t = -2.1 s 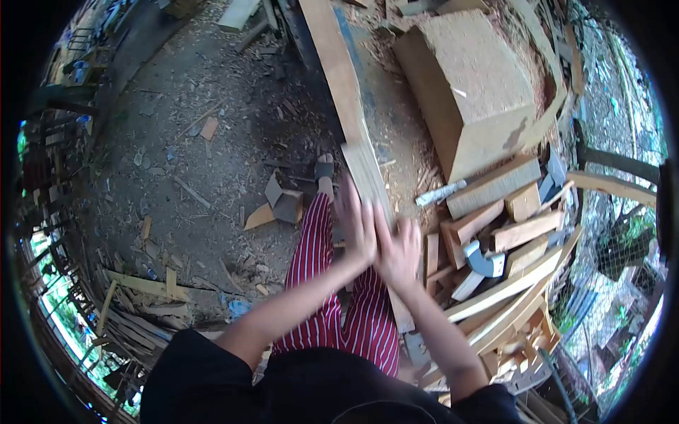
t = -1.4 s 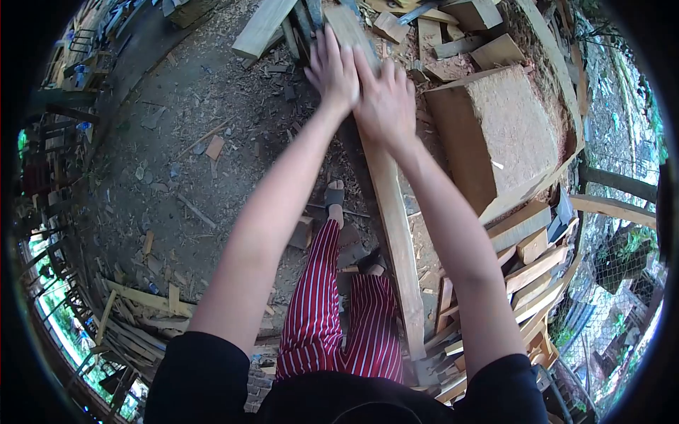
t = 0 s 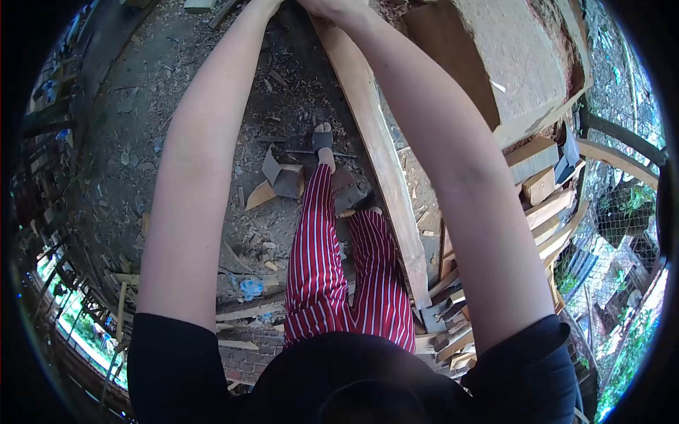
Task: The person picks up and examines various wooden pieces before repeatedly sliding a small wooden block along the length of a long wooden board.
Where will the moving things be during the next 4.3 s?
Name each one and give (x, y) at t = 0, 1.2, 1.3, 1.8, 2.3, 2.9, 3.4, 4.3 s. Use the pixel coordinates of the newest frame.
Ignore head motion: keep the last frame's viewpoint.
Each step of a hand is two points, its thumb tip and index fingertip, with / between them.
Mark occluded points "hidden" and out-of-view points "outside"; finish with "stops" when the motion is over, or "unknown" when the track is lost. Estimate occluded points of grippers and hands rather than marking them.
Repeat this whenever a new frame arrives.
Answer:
small pale wooden block: hidden outside outside (429, 163) (445, 204) stops
long wooden board: (370, 122) (370, 122) (370, 122) (370, 122) (368, 147) (396, 184) (376, 142) (375, 137)

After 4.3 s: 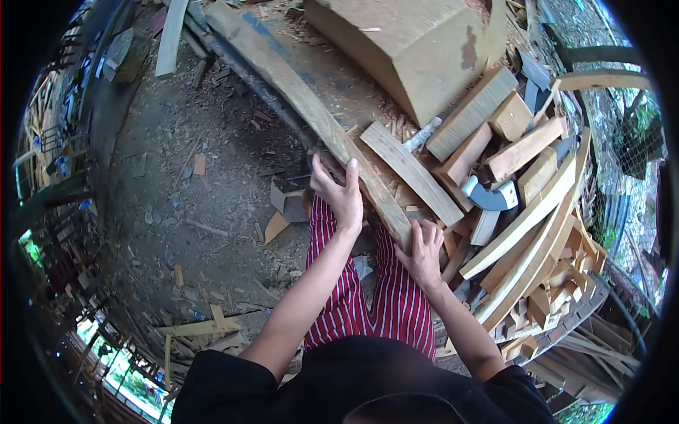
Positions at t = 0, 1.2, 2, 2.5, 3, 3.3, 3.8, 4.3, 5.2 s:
small pale wooden block: (413, 172) (364, 176) (340, 150) (324, 132) (345, 161) (357, 178) (372, 170) (366, 184) (337, 144)
left hand: (353, 162)/(315, 158) (370, 180)/(329, 162) (234, 32)/(214, 34) (324, 134)/(285, 122) (225, 21)/(210, 22) (361, 187)/(324, 173) (377, 183)/(341, 161) (372, 197)/(334, 178) (343, 152)/(300, 138)
right hand: (398, 248)/(413, 218) (374, 222)/(377, 185) (253, 59)/(239, 31) (346, 171)/(329, 133) (242, 45)/(231, 23) (376, 216)/(362, 185) (387, 214)/(382, 182) (386, 224)/(375, 192) (361, 186)/(341, 149)

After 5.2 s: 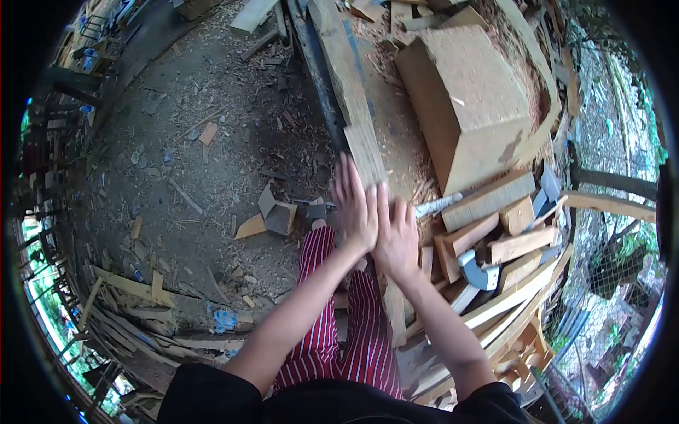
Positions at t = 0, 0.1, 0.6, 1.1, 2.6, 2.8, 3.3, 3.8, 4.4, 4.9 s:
small pale wooden block: (373, 180) (358, 120) outside (382, 158) (430, 260) stops
long wooden board: (364, 143) (364, 143) (364, 143) (364, 143) (364, 143) (376, 178) (379, 178) (365, 159) stops
left hand: (379, 190)/(347, 159) (358, 129)/(326, 103) outside (381, 168)/(354, 139) (411, 267)/(375, 237) (400, 257)/(366, 228) (394, 269)/(373, 236) (373, 221)/(352, 198) (365, 220)/(356, 202) (385, 282)/(376, 276)
right hand: (377, 226)/(378, 186) (363, 168)/(359, 127) (328, 14)/outside (379, 207)/(381, 167) (422, 281)/(439, 260) (390, 303)/(408, 281) (389, 310)/(414, 287) (381, 282)/(407, 257) (422, 276)/(447, 260) (422, 275)/(445, 257)

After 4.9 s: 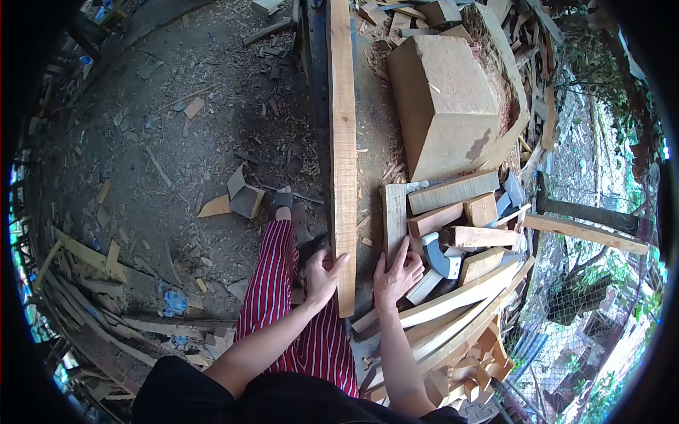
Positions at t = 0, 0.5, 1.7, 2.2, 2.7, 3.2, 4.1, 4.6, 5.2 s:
small pale wooden block: (395, 236) (395, 236) (360, 69) (350, 5) (361, 182) outside (361, 236) (349, 33) (370, 147)
long wooden board: (344, 139) (346, 139) (350, 102) stops
left hand: (347, 256)/(338, 252) (351, 257)/(349, 254) (359, 80)/(333, 55) (347, 2)/outside (361, 195)/(339, 167) outside (358, 251)/(339, 225) (349, 37)/(319, 21) (363, 161)/(332, 134)
right hand: (385, 256)/(409, 237) (385, 257)/(409, 238) (356, 108)/(368, 78) (346, 18)/outside (353, 224)/(364, 199) (339, 8)/outside (352, 269)/(359, 242) (349, 58)/(360, 32) (362, 179)/(376, 145)

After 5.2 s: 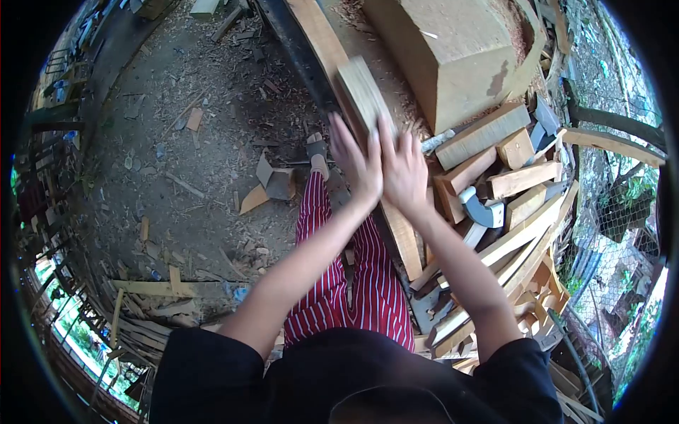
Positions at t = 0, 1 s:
small pale wooden block: (378, 119) outside
left hand: (375, 135)/(333, 116) outside
right hand: (380, 153)/(383, 116) outside

